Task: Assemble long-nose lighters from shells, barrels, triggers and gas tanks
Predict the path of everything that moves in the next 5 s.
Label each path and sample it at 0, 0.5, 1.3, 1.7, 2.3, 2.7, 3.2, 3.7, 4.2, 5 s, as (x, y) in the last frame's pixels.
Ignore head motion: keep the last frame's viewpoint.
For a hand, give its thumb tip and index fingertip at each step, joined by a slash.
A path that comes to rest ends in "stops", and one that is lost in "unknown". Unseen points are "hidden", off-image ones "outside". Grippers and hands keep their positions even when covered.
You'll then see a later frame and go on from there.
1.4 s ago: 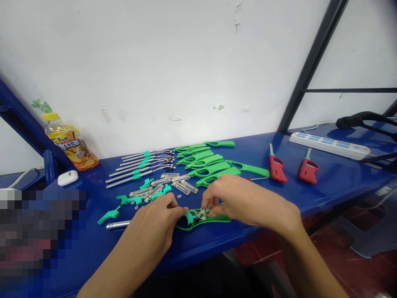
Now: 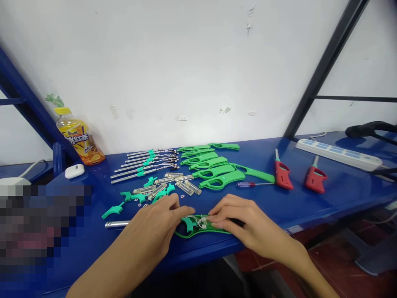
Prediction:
open green lighter shell with metal barrel: (192, 227) (193, 227) (194, 226) (194, 227) (194, 227) (194, 227) (196, 226) (195, 223) stops
green lighter shell half: (252, 172) (252, 172) (252, 172) (252, 172) (252, 172) (252, 172) (252, 172) (249, 171) (245, 168) (234, 175)
left hand: (172, 216)/(190, 218) (173, 217)/(193, 223) (178, 219)/(199, 225) (176, 219)/(198, 227) (175, 221)/(200, 227) (172, 222)/(198, 227) (174, 219)/(198, 222) (175, 214)/(198, 212) (174, 216)/(197, 213) (177, 215)/(200, 209)
right hand: (214, 222)/(208, 228) (212, 225)/(207, 228) (213, 225)/(210, 224) (214, 223)/(211, 222) (213, 224)/(212, 225) (212, 224)/(213, 226) (220, 211)/(216, 213) (254, 174)/(246, 169) (253, 171)/(241, 167) (241, 186)/(226, 167)

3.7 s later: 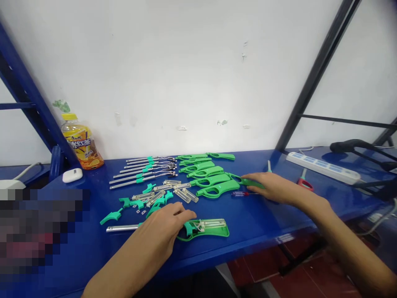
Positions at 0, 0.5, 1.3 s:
green lighter shell half: (244, 180) (240, 178) (230, 184)
right hand: (248, 184)/(241, 179) (248, 180)/(236, 177) (236, 195)/(223, 177)

